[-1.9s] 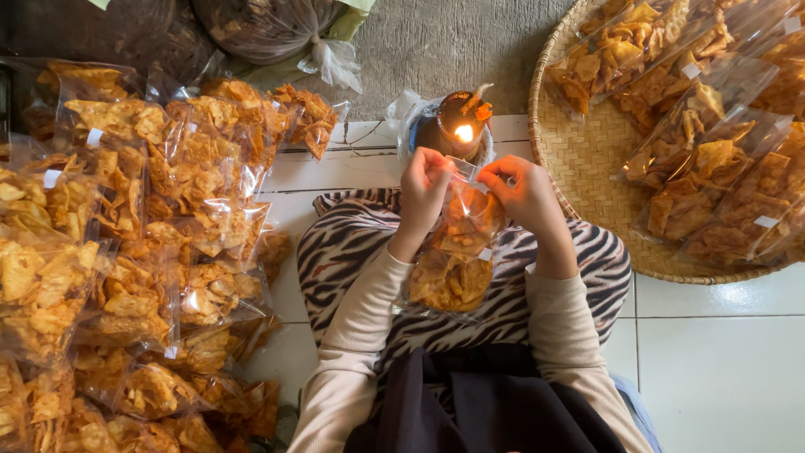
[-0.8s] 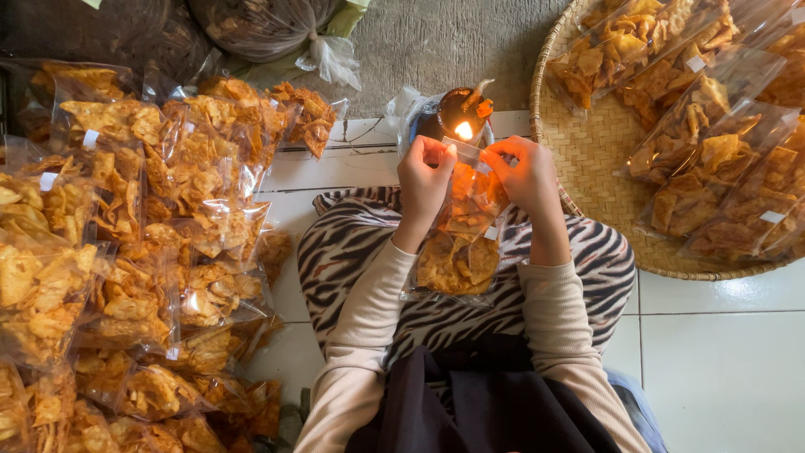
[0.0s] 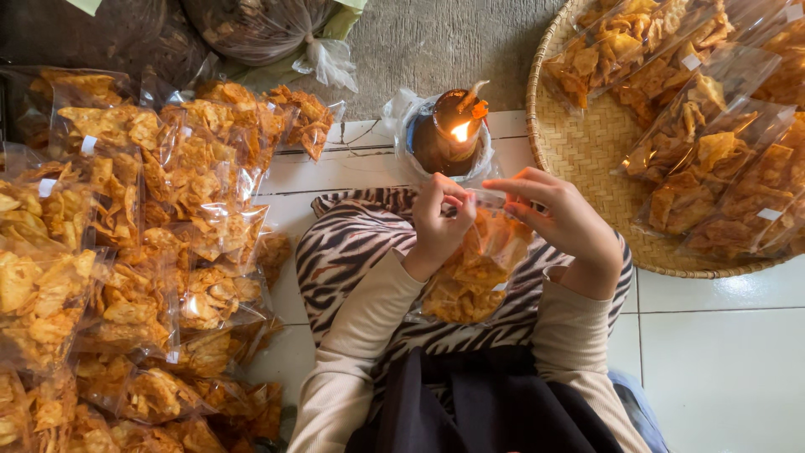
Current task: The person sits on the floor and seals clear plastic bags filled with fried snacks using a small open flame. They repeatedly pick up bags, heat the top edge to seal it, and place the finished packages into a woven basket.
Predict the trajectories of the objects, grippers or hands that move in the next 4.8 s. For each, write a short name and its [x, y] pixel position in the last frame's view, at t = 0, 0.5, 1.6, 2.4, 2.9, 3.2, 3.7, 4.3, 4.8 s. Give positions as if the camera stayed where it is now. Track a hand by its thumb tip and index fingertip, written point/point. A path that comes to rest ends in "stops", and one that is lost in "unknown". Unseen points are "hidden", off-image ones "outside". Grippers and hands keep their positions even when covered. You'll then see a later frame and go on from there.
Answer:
clear bag of fried chips with white label: [473, 262] [471, 255] [380, 277] outside outside stops
clear bag of fried chips with white label: [606, 48] [606, 48] [606, 48] [606, 48] [606, 48] [606, 48] [611, 43] [611, 46] [647, 32]
left hand: [474, 193]/[464, 195] [459, 184]/[451, 189] [370, 343]/[324, 301] outside [362, 273]/[355, 262] [367, 119]/[355, 103] [351, 121]/[351, 113] [360, 126]/[339, 108] [364, 157]/[341, 137]
right hand: [507, 212]/[485, 183] [529, 201]/[522, 192] [413, 286]/[397, 255] [393, 299]/[381, 288] [551, 171]/[544, 157] [603, 104]/[623, 84] [581, 52]/[619, 56] [578, 66]/[608, 69] [615, 96]/[654, 59]

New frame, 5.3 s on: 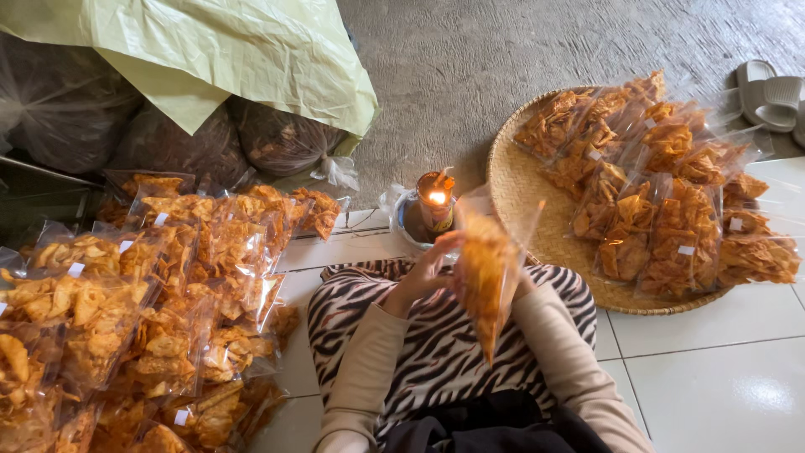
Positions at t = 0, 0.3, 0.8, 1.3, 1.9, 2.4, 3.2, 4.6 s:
clear bag of fried chips with white label: [488, 274] [449, 321] [446, 325] [433, 266] [468, 258] [461, 260] [453, 263] [449, 266]
left hand: [460, 285]/[465, 236] [429, 329]/[477, 296] [428, 320]/[459, 297] [432, 280]/[429, 235] [470, 277]/[465, 232] [454, 252]/[452, 244] [448, 250]/[443, 250] [427, 245]/[424, 257]
right hand: [472, 254]/[456, 222] [449, 310]/[419, 289] [451, 310]/[420, 297] [472, 243]/[459, 227] [473, 278]/[467, 243] [477, 242]/[473, 242] [482, 240]/[477, 239] [485, 242]/[490, 254]

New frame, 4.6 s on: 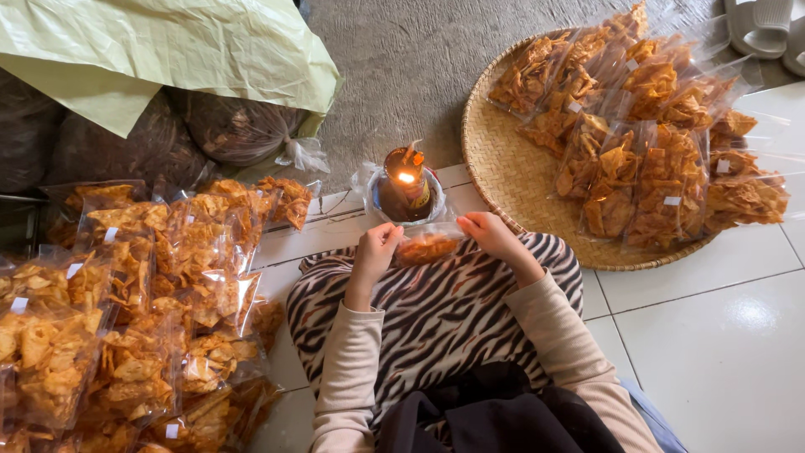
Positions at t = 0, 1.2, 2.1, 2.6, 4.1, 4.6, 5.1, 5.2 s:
clear bag of fried chips with white label: [426, 247] [423, 249] [420, 251] [419, 252] [422, 270] [419, 262] stops
left hand: [400, 229]/[398, 242] [396, 234]/[391, 250] [412, 246]/[407, 240] [413, 241]/[409, 238] [411, 209]/[409, 211] [401, 201]/[397, 206] stops
right hand: [460, 219]/[467, 231] [449, 227]/[461, 234] [428, 247]/[424, 236] [427, 243]/[432, 240] [431, 204]/[429, 209] [421, 198]/[422, 203] stops

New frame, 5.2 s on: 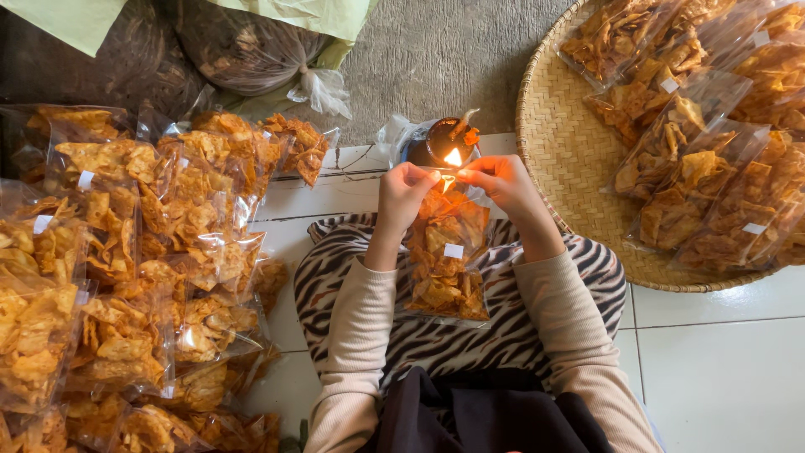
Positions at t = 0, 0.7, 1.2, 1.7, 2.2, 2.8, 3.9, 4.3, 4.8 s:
clear bag of fried chips with white label: [449, 249] [455, 253] [459, 255] [464, 260] [472, 274] [475, 277] [472, 270] [471, 259] [474, 252]
left hand: [436, 174]/[429, 178] [447, 174]/[431, 182] [451, 174]/[435, 181] [451, 177]/[438, 181] [459, 198]/[445, 201] [463, 204]/[449, 208] [451, 197]/[440, 198] [446, 183]/[434, 187] [450, 175]/[438, 182]
right hand: [463, 175]/[460, 179] [478, 179]/[476, 183] [484, 183]/[483, 184] [493, 188]/[492, 188] [504, 214]/[479, 181] [502, 227]/[467, 197] [487, 205]/[490, 204] [485, 187]/[485, 185] [489, 180]/[489, 176]

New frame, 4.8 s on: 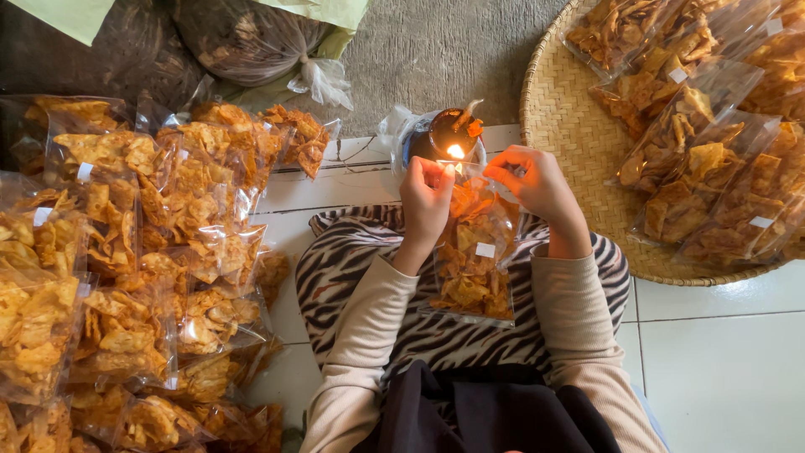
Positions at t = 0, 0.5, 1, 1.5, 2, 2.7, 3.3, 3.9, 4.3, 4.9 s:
clear bag of fried chips with white label: [475, 247] [477, 248] [480, 250] [481, 253] [482, 254] [490, 276] stops
left hand: [451, 168]/[438, 175] [454, 168]/[441, 174] [456, 167]/[444, 174] [457, 167]/[447, 175] [459, 168]/[449, 177] [474, 199]/[465, 203] [478, 201]/[466, 207] [475, 200]/[466, 204] stops
right hand: [491, 173]/[492, 169] [494, 174]/[494, 171] [503, 175]/[502, 172] [507, 179]/[505, 174] [509, 181]/[507, 177] [505, 225]/[473, 184] [501, 227]/[475, 169] [505, 230]/[475, 183] [512, 234]/[481, 190] [501, 229]/[471, 194]

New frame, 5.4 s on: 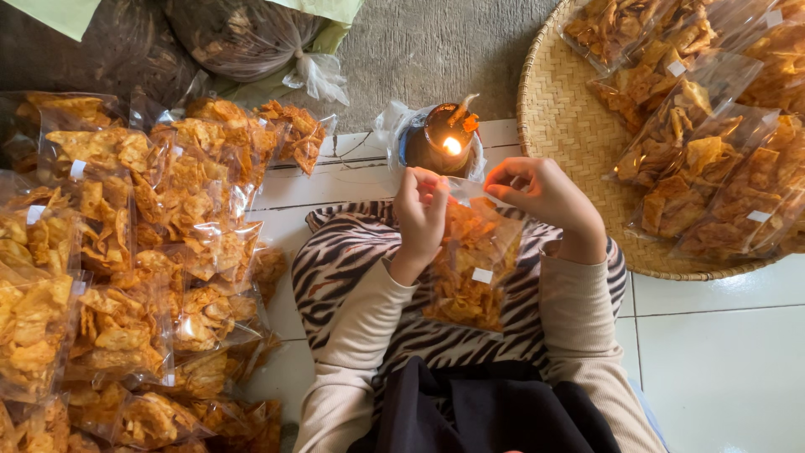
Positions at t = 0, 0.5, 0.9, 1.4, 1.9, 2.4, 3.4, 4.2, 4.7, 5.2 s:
clear bag of fried chips with white label: [474, 260] [466, 256] [459, 243] [460, 235] [460, 235] [460, 233] [461, 233] [473, 252] [477, 258] [477, 263]
left hand: [444, 179]/[438, 183] [457, 186]/[453, 187] [442, 170]/[437, 174] [438, 160]/[431, 167] [436, 161]/[428, 168] [430, 162]/[425, 166] [426, 162]/[417, 173] [442, 183]/[430, 195] [439, 192]/[427, 203] [443, 197]/[429, 206]
right hand: [492, 192]/[492, 188] [470, 184]/[472, 181] [467, 168]/[466, 171] [465, 158]/[466, 166] [462, 157]/[466, 165] [463, 156]/[472, 163] [466, 154]/[466, 159] [487, 179]/[474, 163] [489, 194]/[489, 140] [510, 163]/[528, 123]

